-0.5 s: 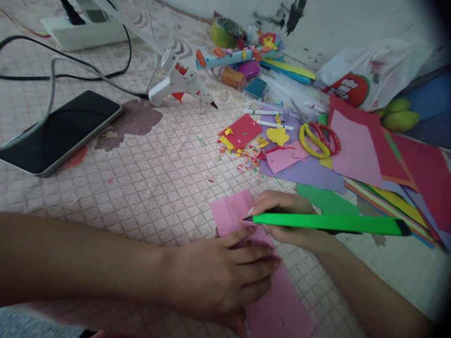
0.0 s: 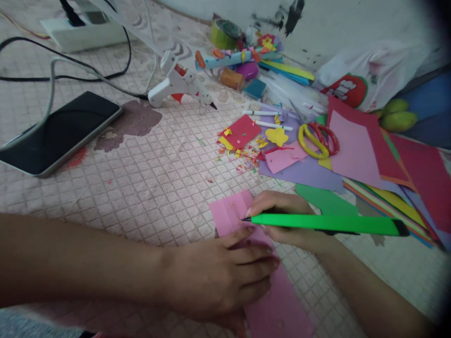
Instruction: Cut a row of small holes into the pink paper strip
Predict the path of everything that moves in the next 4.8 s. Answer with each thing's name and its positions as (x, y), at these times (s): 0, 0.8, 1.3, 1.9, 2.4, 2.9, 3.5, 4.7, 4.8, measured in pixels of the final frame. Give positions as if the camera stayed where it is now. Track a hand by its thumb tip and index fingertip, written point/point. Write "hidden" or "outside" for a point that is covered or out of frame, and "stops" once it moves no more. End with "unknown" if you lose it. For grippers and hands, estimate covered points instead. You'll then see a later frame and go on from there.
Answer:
green and black utility knife: (325, 223) (336, 245) (335, 243) (344, 255) (340, 254) (339, 254) (337, 252) (334, 250) (335, 248)
left hand: (253, 328)/(272, 282) (255, 337)/(272, 283) (255, 334)/(273, 283) stops
right hand: (257, 219)/(252, 219) (261, 223)/(255, 222) stops

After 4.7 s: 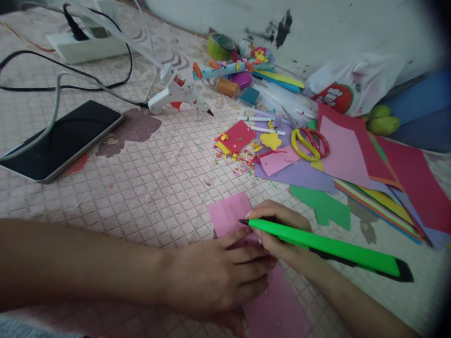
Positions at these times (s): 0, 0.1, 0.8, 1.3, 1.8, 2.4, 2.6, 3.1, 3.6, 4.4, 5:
green and black utility knife: (325, 246) (325, 244) (327, 245) (325, 245) (326, 248) (324, 245) (323, 246) (327, 249) (326, 249) (360, 274) (331, 263)
left hand: (253, 333)/(271, 283) (253, 331)/(272, 284) (252, 331)/(271, 284) (253, 332)/(271, 284) (254, 328)/(271, 282) (254, 328)/(271, 283) (254, 327)/(271, 282) (254, 327)/(270, 283) (253, 331)/(271, 283) outside/(272, 288) (252, 321)/(276, 284)
right hand: (257, 226)/(250, 222) (258, 225)/(251, 221) (257, 222)/(253, 221) (257, 225)/(250, 221) (255, 227)/(249, 222) (256, 225)/(250, 221) (255, 226)/(250, 222) (257, 226)/(251, 222) (257, 226)/(252, 222) (270, 228)/(262, 224) (253, 233)/(247, 228)

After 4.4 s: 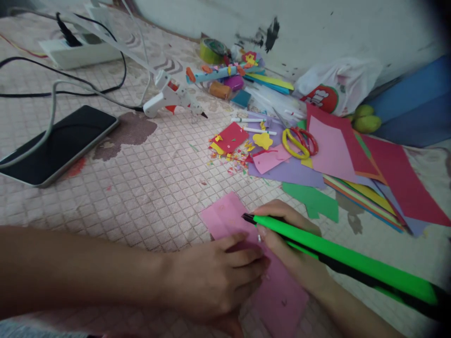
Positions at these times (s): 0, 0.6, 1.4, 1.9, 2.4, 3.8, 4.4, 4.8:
green and black utility knife: (340, 257) (316, 250) (313, 251) (319, 259) (317, 258) (326, 267) (317, 259) (316, 262)
pink paper strip with small holes: (255, 261) (252, 260) (252, 259) (253, 259) (253, 260) (254, 249) stops
left hand: (254, 332)/(267, 279) (248, 310)/(270, 275) (249, 311)/(269, 276) (248, 314)/(268, 277) (249, 312)/(268, 276) (258, 330)/(263, 287) (256, 326)/(262, 288) (255, 326)/(262, 287)
right hand: (263, 222)/(255, 219) (247, 228)/(241, 224) (246, 228)/(239, 224) (251, 229)/(243, 225) (249, 229)/(240, 225) (252, 232)/(244, 228) (249, 232)/(242, 228) (246, 232)/(239, 228)

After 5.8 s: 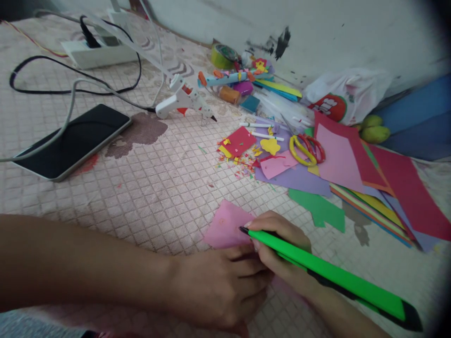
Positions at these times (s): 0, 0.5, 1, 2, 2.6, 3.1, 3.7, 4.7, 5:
green and black utility knife: (328, 272) (325, 272) (340, 271) (323, 271) (338, 268) (367, 252) (377, 258) (372, 226) (352, 216)
pink paper strip with small holes: (260, 253) (259, 253) (260, 254) (257, 247) (261, 248) (259, 240) (253, 234) (260, 235) (260, 235)
left hand: (258, 328)/(268, 293) (260, 331)/(269, 293) (260, 337)/(270, 293) outside/(270, 300) (262, 337)/(272, 296) (248, 259)/(254, 254) (231, 244)/(246, 218) (225, 235)/(245, 218) (232, 232)/(249, 225)
right hand: (255, 238)/(249, 232) (254, 239)/(248, 233) (263, 233)/(258, 230) (255, 238)/(248, 234) (264, 235)/(259, 230) (289, 222)/(290, 213) (294, 227)/(294, 215) (310, 207)/(308, 197) (299, 204)/(295, 196)

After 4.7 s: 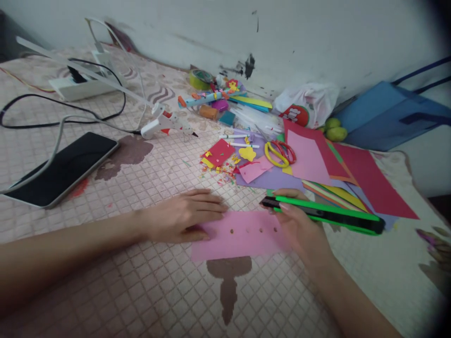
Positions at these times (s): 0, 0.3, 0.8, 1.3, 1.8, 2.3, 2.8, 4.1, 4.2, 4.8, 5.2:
green and black utility knife: (321, 213) (310, 208) (306, 207) (312, 216) (303, 229) (304, 227) (292, 227) (292, 222) (296, 224) (297, 232) (299, 232)
left hand: (211, 239)/(228, 221) (216, 235)/(232, 227) (213, 194)/(222, 193) (212, 200)/(224, 197) (221, 246)/(225, 245) (222, 309)/(239, 282) (222, 304)/(237, 281) (223, 309)/(237, 281) (222, 309)/(238, 281) (225, 311)/(240, 278) (224, 307)/(239, 273)
right hand: (278, 204)/(276, 196) (271, 203)/(268, 196) (271, 202)/(269, 196) (269, 210)/(266, 204) (255, 218)/(252, 215) (264, 207)/(263, 190) (257, 213)/(252, 199) (259, 211)/(251, 204) (261, 210)/(254, 201) (251, 218)/(247, 207) (250, 224)/(246, 213)

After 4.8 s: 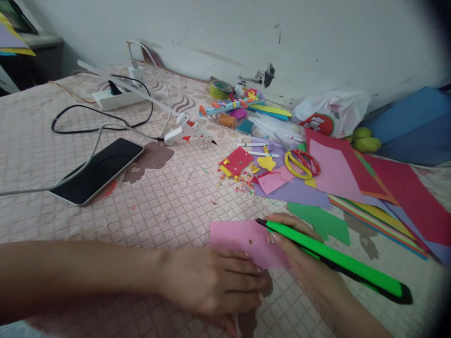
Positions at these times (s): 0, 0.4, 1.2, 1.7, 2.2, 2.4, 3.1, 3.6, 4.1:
green and black utility knife: (331, 255) (333, 256) (318, 252) (338, 278) (325, 283) (324, 284) (319, 285) (320, 287) (318, 291)
left hand: (246, 337)/(261, 299) (244, 332)/(259, 293) (246, 299)/(258, 283) (226, 260)/(252, 237) (232, 250)/(245, 231) stops
right hand: (273, 233)/(270, 220) (273, 239)/(267, 226) (270, 235)/(265, 227) (271, 248)/(265, 235) (260, 249)/(251, 246) (258, 249)/(249, 244) (254, 248)/(246, 244) stops

